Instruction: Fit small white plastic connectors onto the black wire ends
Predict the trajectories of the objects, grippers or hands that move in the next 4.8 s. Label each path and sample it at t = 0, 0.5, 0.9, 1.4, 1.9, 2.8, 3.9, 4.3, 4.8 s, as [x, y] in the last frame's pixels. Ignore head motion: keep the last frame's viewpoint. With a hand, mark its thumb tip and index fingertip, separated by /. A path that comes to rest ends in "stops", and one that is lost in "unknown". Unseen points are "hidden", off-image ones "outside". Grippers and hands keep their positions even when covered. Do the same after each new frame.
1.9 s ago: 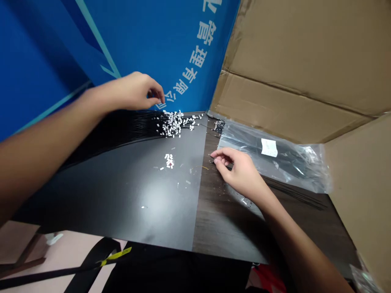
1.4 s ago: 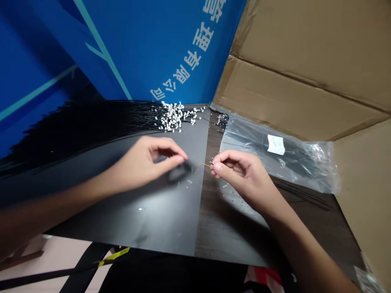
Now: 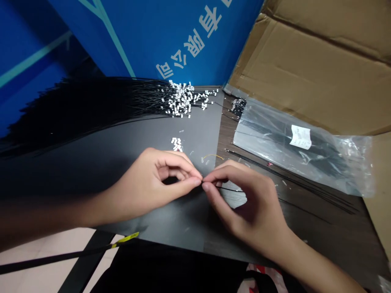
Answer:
thin black wire: [260, 197] [276, 211] [276, 214] [264, 212] [263, 213] [257, 204] [262, 211] stops
small white plastic connector: hidden hidden [174, 153] [192, 176] [195, 173] [198, 177] [203, 181] [203, 182] [203, 178]
left hand: [199, 182]/[200, 187] [168, 150]/[166, 152] [167, 157]/[174, 161] [194, 187]/[194, 177] [197, 180]/[199, 167] [200, 182]/[200, 169] [205, 183]/[207, 185] [207, 185]/[210, 187] [207, 192]/[211, 193]
right hand: [208, 185]/[204, 191] [214, 170]/[212, 177] [210, 172]/[209, 178] [204, 182]/[204, 187] [203, 182]/[201, 189] [206, 183]/[201, 187] [206, 186]/[205, 194] [202, 190]/[206, 196] [198, 196]/[206, 199]

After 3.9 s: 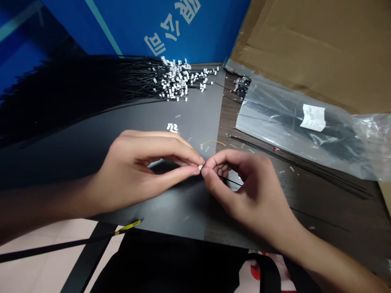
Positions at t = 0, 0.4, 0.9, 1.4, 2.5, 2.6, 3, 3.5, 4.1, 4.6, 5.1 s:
thin black wire: [269, 199] [268, 199] [267, 199] [284, 202] hidden hidden hidden hidden hidden hidden hidden
thin black wire: hidden hidden hidden hidden [305, 165] [304, 166] [308, 168] [316, 169] [293, 173] [284, 172] [280, 172]
small white plastic connector: [200, 167] [200, 168] [199, 163] [198, 159] hidden hidden hidden hidden hidden hidden hidden
left hand: [202, 170]/[204, 171] [204, 172]/[207, 174] [204, 179]/[208, 180] [201, 161]/[208, 158] [154, 20]/[152, 25] [161, 40]/[165, 43] [173, 138]/[177, 142] [179, 141]/[184, 149] [197, 168]/[199, 170] [197, 168]/[199, 168] [198, 165]/[205, 164]
right hand: [204, 173]/[203, 182] [200, 177]/[204, 184] [194, 184]/[204, 187] [191, 172]/[197, 174] [242, 133]/[233, 135] [243, 133]/[235, 136] [241, 130]/[240, 138] [239, 132]/[234, 137] [212, 162]/[204, 165] [209, 163]/[200, 166] [204, 166]/[198, 173]

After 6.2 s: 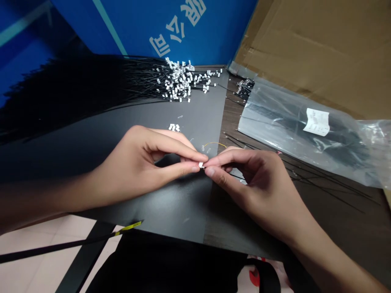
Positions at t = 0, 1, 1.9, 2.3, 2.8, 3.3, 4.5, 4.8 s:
thin black wire: [281, 175] [279, 182] [287, 180] [287, 181] [296, 181] [132, 167] hidden hidden
thin black wire: hidden hidden hidden hidden hidden [305, 169] [312, 171] [312, 176]
left hand: [200, 168]/[211, 169] [200, 180]/[214, 186] [205, 171]/[219, 166] [202, 174]/[217, 173] [205, 172]/[209, 175] [218, 147]/[143, 167] [177, 136]/[179, 141] [179, 138]/[176, 146]
right hand: [204, 171]/[200, 177] [203, 179]/[203, 188] [203, 177]/[206, 182] [203, 179]/[205, 186] [200, 178]/[202, 180] [235, 139]/[231, 140] [239, 135]/[236, 142] [233, 139]/[229, 143]

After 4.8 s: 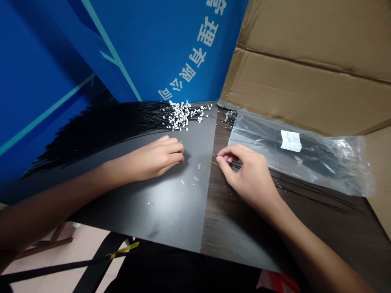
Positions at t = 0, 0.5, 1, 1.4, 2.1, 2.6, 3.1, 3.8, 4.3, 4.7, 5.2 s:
thin black wire: [281, 186] [276, 191] [271, 195] [271, 191] [268, 195] [266, 194] [263, 190] [254, 186] stops
small white plastic connector: hidden hidden hidden hidden hidden [187, 176] [194, 173] [194, 180] [195, 182] [195, 184] [195, 188]
left hand: [180, 160]/[179, 166] [180, 165]/[182, 172] [182, 166]/[176, 176] [176, 161]/[180, 168] [175, 170]/[172, 177] [185, 176]/[188, 182] [193, 177]/[197, 175] [194, 188]/[200, 179] [195, 189]/[200, 181] [195, 191]/[198, 183] [198, 192]/[201, 192]
right hand: [222, 159]/[219, 163] [206, 172]/[208, 174] [212, 168]/[219, 180] [212, 169]/[215, 176] [206, 175]/[206, 180] [204, 178]/[203, 183] [201, 181]/[201, 187] [196, 188]/[200, 192] [197, 195]/[199, 195] [197, 196]/[200, 197] [198, 196]/[198, 198]

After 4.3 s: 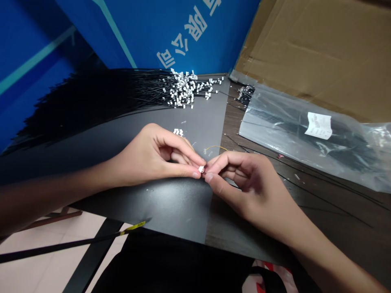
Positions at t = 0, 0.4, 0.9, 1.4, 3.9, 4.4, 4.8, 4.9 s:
thin black wire: hidden hidden hidden hidden [338, 176] [327, 173] stops
left hand: [201, 177]/[208, 168] [200, 179]/[205, 171] [205, 182]/[209, 181] [201, 174]/[210, 174] outside [167, 140]/[166, 137] [170, 147]/[170, 153] [174, 149]/[176, 154]
right hand: [204, 185]/[205, 185] [204, 186]/[207, 187] [205, 186]/[205, 189] [207, 172]/[207, 182] [264, 126]/[258, 126] [258, 132]/[250, 134] [245, 140]/[240, 141] [233, 146]/[230, 149]

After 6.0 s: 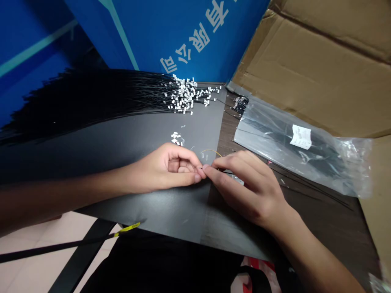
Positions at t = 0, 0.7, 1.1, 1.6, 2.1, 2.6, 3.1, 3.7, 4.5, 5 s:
thin black wire: [278, 183] [275, 184] [275, 183] [274, 184] [270, 183] [269, 183] [269, 183] [270, 183] [269, 183] [265, 184]
small white plastic connector: hidden [199, 181] [201, 172] [202, 171] [202, 168] [201, 169] [202, 172] [200, 165] [199, 167] [201, 175]
left hand: [205, 188]/[202, 182] [201, 178]/[201, 188] [200, 180]/[205, 173] [200, 175]/[203, 172] [201, 171]/[202, 169] [204, 177]/[208, 169] [202, 183]/[204, 173] [200, 173]/[204, 168] [198, 172]/[207, 167] [200, 182]/[205, 176]
right hand: [216, 175]/[208, 182] [205, 179]/[204, 184] [209, 177]/[210, 180] [209, 176]/[209, 181] [206, 182]/[206, 185] [204, 182]/[206, 183] [203, 186]/[208, 184] [206, 180]/[209, 183] [207, 181]/[208, 184] [202, 186]/[203, 189]

